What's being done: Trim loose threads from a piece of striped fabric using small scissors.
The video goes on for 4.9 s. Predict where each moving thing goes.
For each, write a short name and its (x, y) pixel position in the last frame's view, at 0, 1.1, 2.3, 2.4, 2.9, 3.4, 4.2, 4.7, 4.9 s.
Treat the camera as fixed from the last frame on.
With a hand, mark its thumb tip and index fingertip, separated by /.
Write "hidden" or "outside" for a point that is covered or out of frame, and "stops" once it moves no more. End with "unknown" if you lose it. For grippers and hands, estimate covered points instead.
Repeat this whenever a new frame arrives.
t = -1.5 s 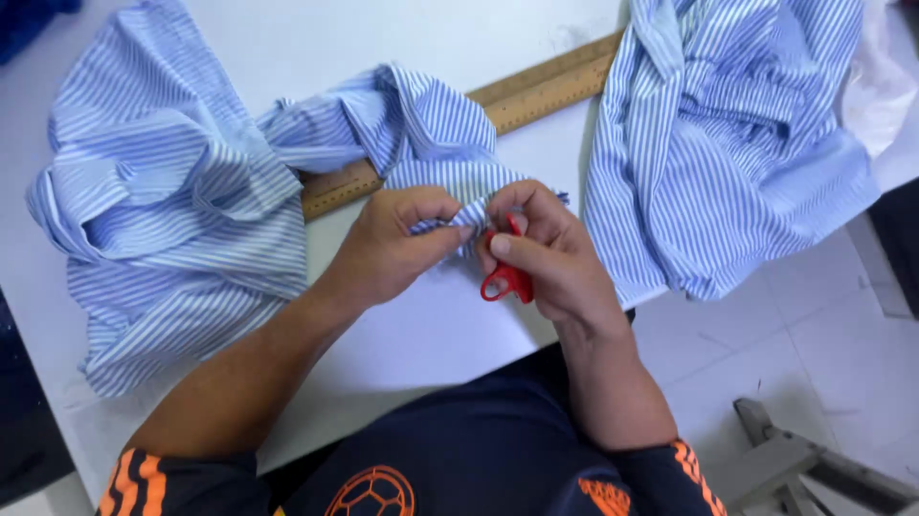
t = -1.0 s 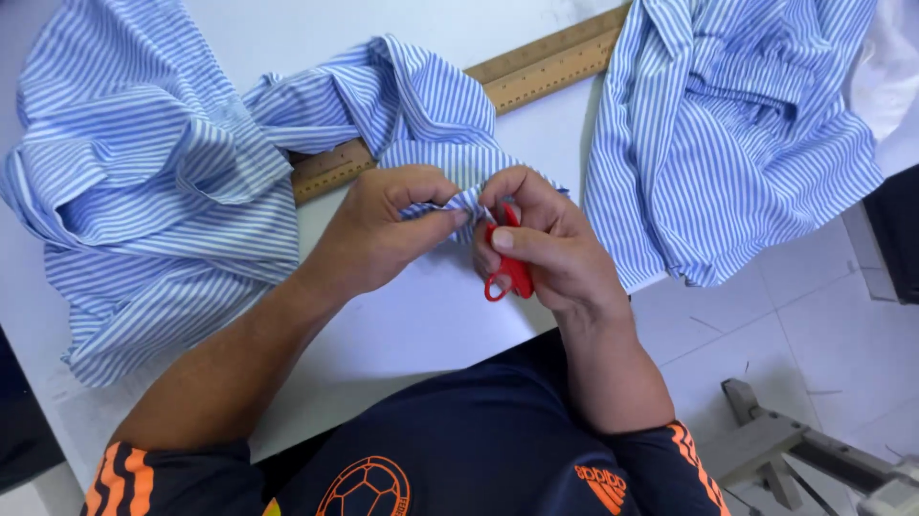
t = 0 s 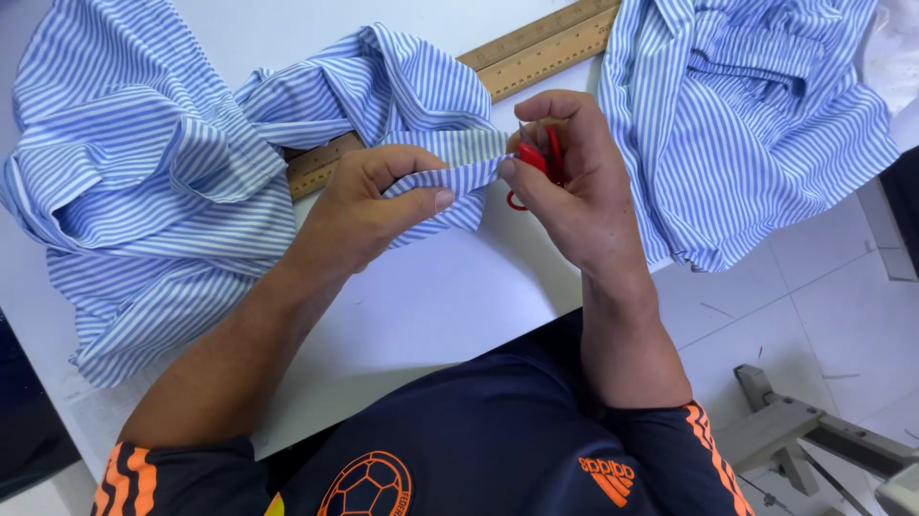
small red scissors: (533, 158) (495, 207) (489, 219) (494, 209) (502, 244) (517, 242) (524, 189) (521, 173) (497, 184)
left hand: (451, 197)/(458, 194) (458, 192)/(460, 189) (458, 197)/(463, 196) (458, 196)/(462, 196) (461, 197)/(459, 209) (453, 194)/(459, 202) (450, 190)/(463, 194) (425, 171)/(442, 189) (429, 173)/(447, 195)
right hand: (504, 166)/(519, 118) (475, 210)/(480, 189) (471, 206)/(483, 172) (469, 213)/(481, 180) (478, 213)/(483, 174) (493, 213)/(497, 177) (480, 183)/(477, 173) (483, 171)/(477, 179) (460, 173)/(450, 170)

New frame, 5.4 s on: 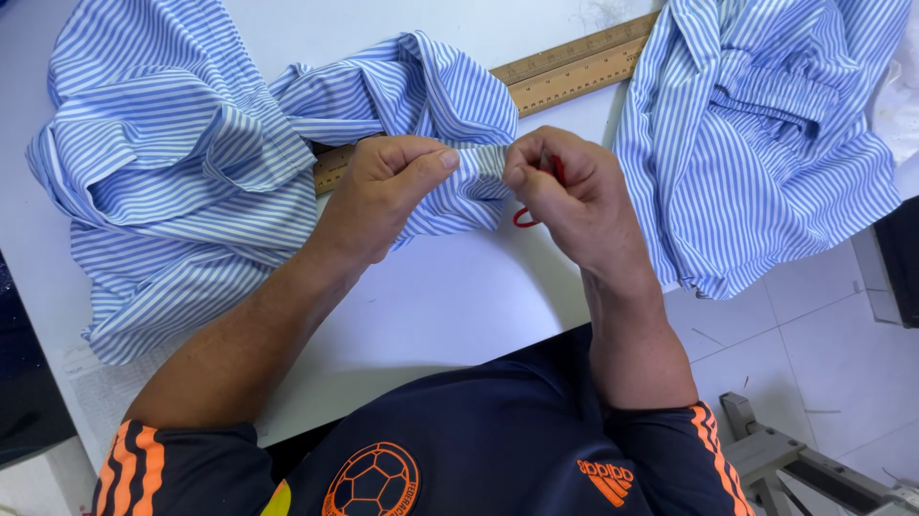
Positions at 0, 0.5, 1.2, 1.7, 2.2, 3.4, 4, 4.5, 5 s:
small red scissors: (547, 175) (507, 204) (554, 169) (576, 115) (597, 62) (508, 208) (503, 206) (525, 198) (509, 212)
left hand: (443, 157)/(454, 188) (446, 157)/(455, 187) (434, 144)/(442, 178) (450, 170)/(456, 171) (443, 172)/(456, 175) (465, 189)/(479, 179) (467, 192)/(480, 185) (463, 195)/(479, 192) (459, 193)/(480, 181)
right hand: (515, 173)/(509, 181) (485, 175)/(476, 172) (520, 162)/(512, 159) (636, 20)/(665, 25) (556, 78)/(545, 65) (487, 212)/(490, 191) (486, 213)/(493, 181) (503, 203)/(518, 166) (488, 219)/(494, 187)

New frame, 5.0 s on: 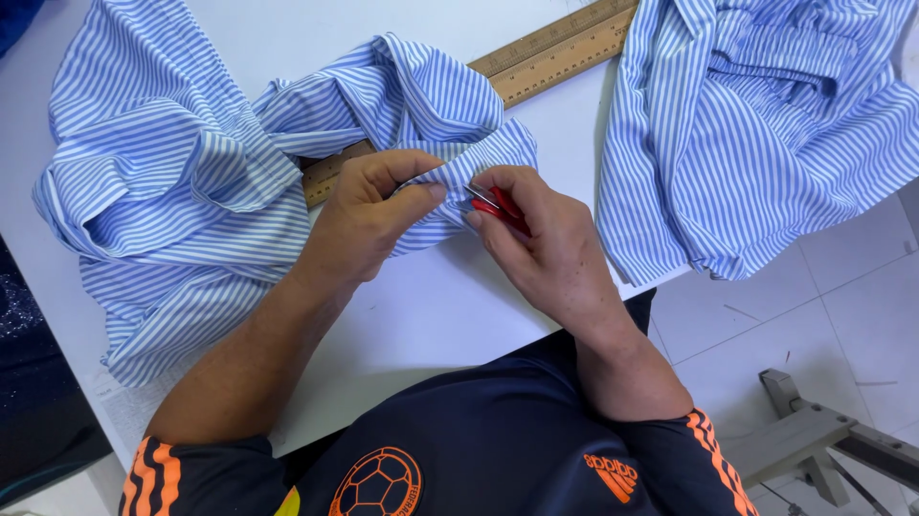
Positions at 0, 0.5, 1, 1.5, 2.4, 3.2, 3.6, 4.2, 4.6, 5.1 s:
right hand: (474, 214)/(478, 180) (476, 210)/(481, 174) (476, 215)/(479, 178) (475, 212)/(477, 178) (478, 213)/(479, 180) (478, 211)/(479, 178) (478, 210)/(481, 177) (488, 209)/(496, 167) (483, 213)/(487, 180) (484, 211)/(486, 178)

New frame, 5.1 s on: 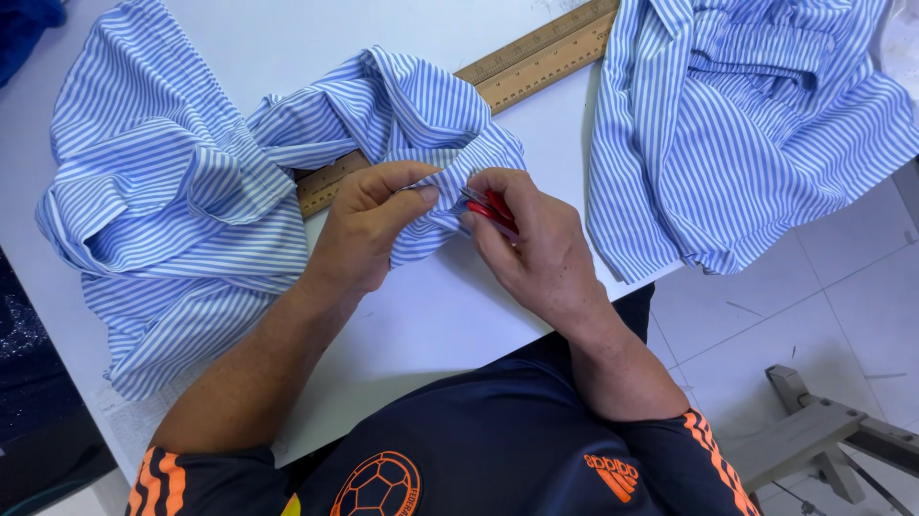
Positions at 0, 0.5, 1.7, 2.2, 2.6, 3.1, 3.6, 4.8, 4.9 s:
small red scissors: (491, 209) (490, 198) (522, 184) (493, 199) (493, 198) (490, 207) (496, 235) (519, 214) (521, 204)
left hand: (433, 188)/(455, 171) (447, 190)/(460, 185) (439, 180)/(453, 186) (438, 187)/(456, 187) (447, 185)/(454, 195) (454, 191)/(445, 210) (452, 193)/(449, 212) (448, 193)/(458, 200) (447, 190)/(456, 193)
right hand: (471, 214)/(472, 181) (470, 205)/(474, 169) (496, 188)/(507, 148) (472, 204)/(475, 172) (474, 203)/(474, 170) (468, 207)/(474, 165) (471, 215)/(477, 161) (504, 206)/(504, 158) (497, 205)/(499, 165)

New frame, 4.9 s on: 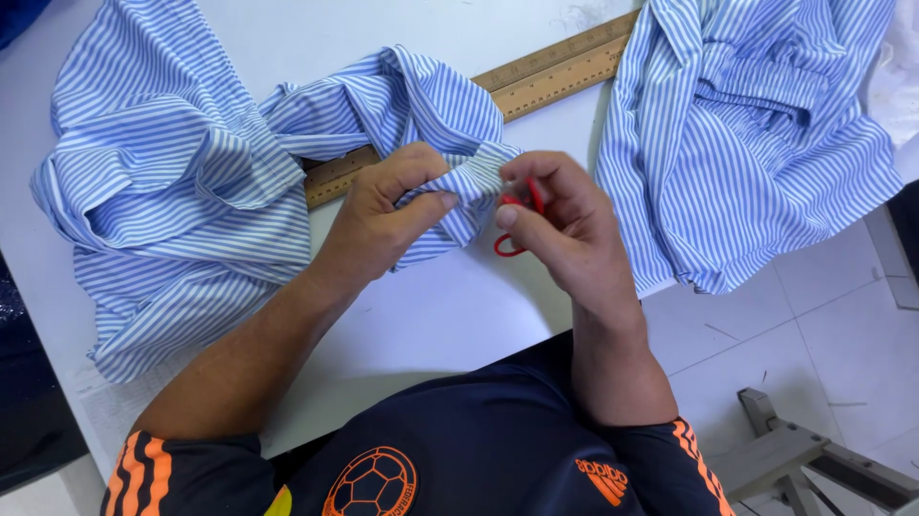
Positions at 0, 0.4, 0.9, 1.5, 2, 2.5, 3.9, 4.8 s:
small red scissors: (521, 212) (504, 212) (502, 209) (491, 215) (487, 210) (504, 230) (496, 211) hidden
left hand: (451, 193)/(460, 197) (446, 194)/(472, 193) (451, 197)/(471, 198) (457, 207)/(466, 216) (457, 207)/(464, 218) (459, 189)/(462, 196) (446, 180)/(450, 186) (439, 175)/(454, 167)
right hand: (499, 211)/(503, 173) (480, 216)/(484, 187) (482, 214)/(483, 184) (475, 215)/(481, 163) (482, 215)/(479, 156) (461, 219)/(475, 203) (460, 196)/(454, 205) unknown

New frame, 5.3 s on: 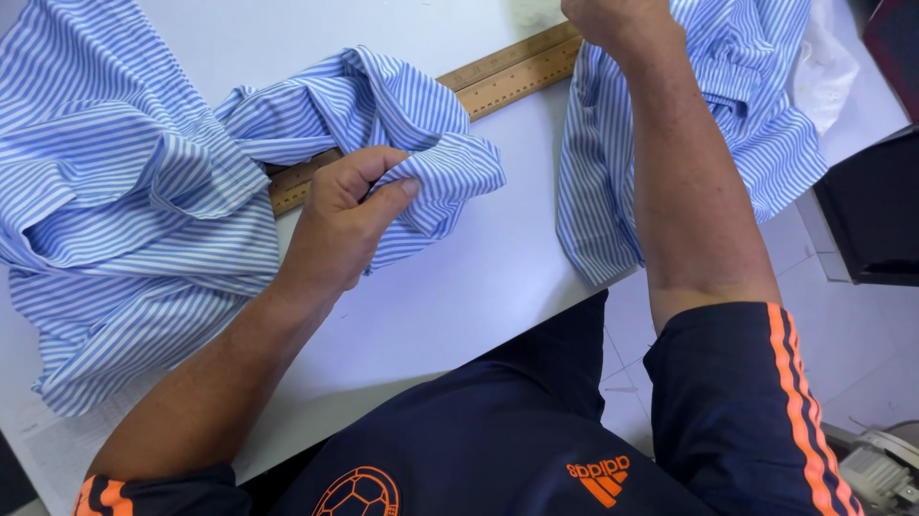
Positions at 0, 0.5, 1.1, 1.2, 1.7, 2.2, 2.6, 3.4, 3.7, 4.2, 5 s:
small red scissors: hidden hidden (479, 156) (485, 160) (472, 207) (461, 210) (460, 207) (458, 204) (457, 213) (475, 215) (467, 211)
left hand: (415, 177)/(432, 176) (408, 177)/(429, 171) (418, 194)/(424, 188) (427, 196)/(426, 189) (432, 192)/(427, 186) (432, 193)/(433, 185) (429, 192)/(433, 182) (431, 189)/(424, 179) (434, 195)/(428, 186) stops

